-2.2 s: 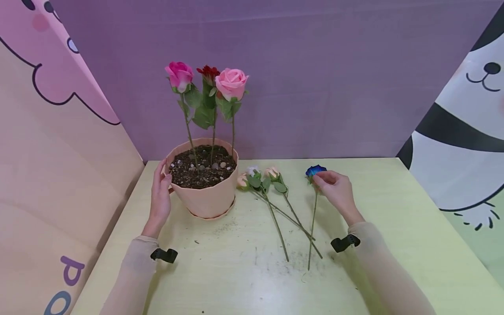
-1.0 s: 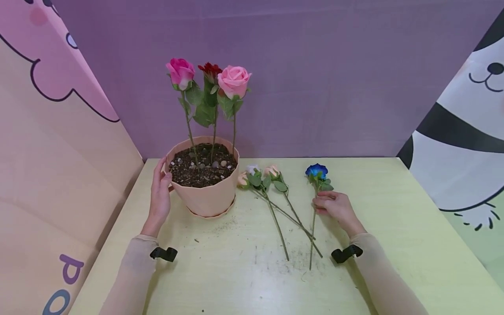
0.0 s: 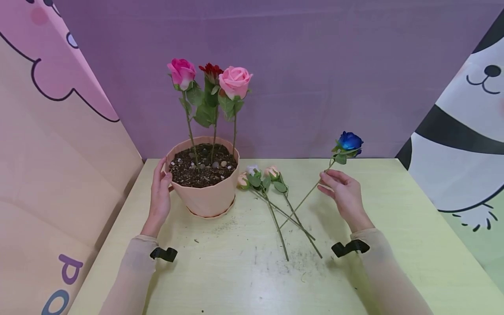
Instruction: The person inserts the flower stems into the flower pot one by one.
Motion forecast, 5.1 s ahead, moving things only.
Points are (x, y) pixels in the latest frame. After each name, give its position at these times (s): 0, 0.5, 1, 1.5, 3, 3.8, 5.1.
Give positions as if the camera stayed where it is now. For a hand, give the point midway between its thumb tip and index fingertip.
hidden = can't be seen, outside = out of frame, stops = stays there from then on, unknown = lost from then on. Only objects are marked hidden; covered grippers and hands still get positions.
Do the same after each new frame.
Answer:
blue rose: (327, 171) (330, 157) (337, 136) (331, 123) (215, 118) (205, 114) (218, 120)
right hand: (329, 172) (330, 160) (334, 141) (323, 130) (225, 130) (216, 138) (220, 150)

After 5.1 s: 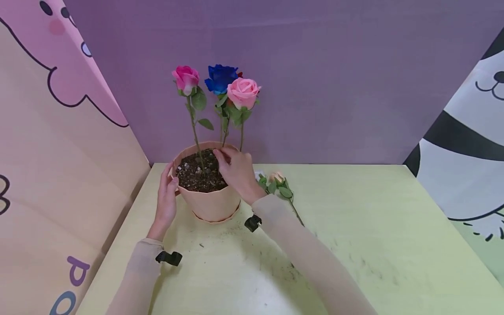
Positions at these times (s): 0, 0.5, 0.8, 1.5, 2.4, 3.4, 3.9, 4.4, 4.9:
right hand: (226, 154) (232, 152) (235, 153) (261, 157) (286, 190) (290, 210) (292, 209) (291, 205) (286, 202)

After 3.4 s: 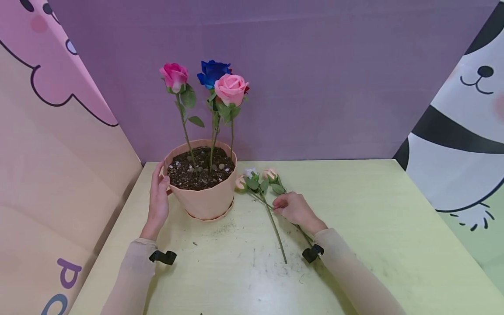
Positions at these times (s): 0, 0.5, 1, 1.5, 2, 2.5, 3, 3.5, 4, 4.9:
white rose: (268, 207) (270, 206) (272, 206) (271, 202) (275, 179) (284, 158) (292, 131) (291, 108) (285, 95) (182, 122)
right hand: (283, 206) (285, 205) (283, 202) (279, 199) (283, 183) (290, 163) (293, 142) (287, 124) (274, 117) (196, 137)

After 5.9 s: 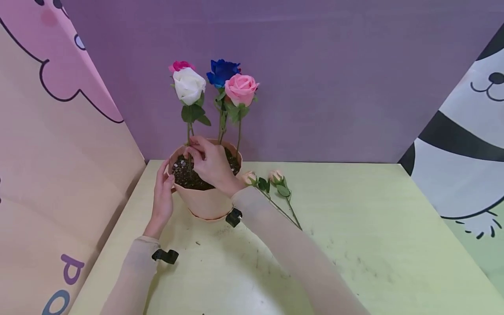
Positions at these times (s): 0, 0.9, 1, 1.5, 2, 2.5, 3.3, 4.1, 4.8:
white rose: (189, 128) (173, 131) (175, 129) (181, 127) stops
right hand: (199, 148) (193, 155) (190, 156) (196, 151) (204, 148) (225, 158) (277, 170) (282, 199) (283, 197)

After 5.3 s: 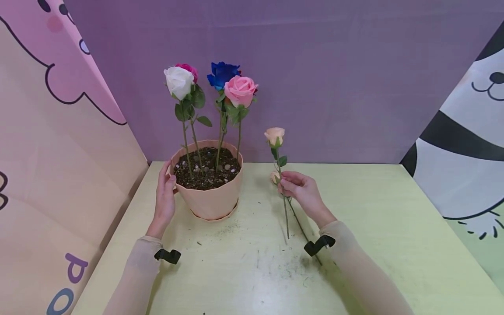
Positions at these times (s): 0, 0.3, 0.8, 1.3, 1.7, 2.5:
peach rose: (280, 173) (284, 166) (284, 151) (286, 130) (276, 114) (219, 115)
right hand: (290, 177) (292, 171) (291, 159) (288, 144) (277, 134) (232, 133)

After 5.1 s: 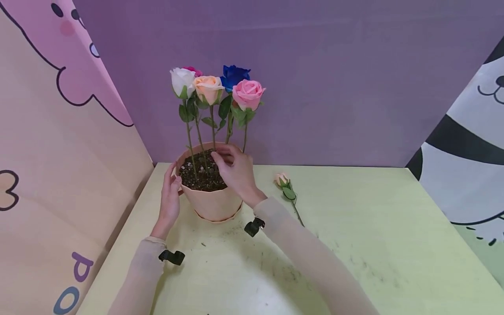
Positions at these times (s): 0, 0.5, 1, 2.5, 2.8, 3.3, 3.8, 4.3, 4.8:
peach rose: (296, 208) (296, 208) (296, 208) (296, 208) (296, 205) (300, 200) (301, 190) (304, 180) (313, 170)
right hand: (225, 151) (240, 151) (271, 157) (303, 204) (303, 206) (307, 199) (307, 191) (311, 185) (316, 177)

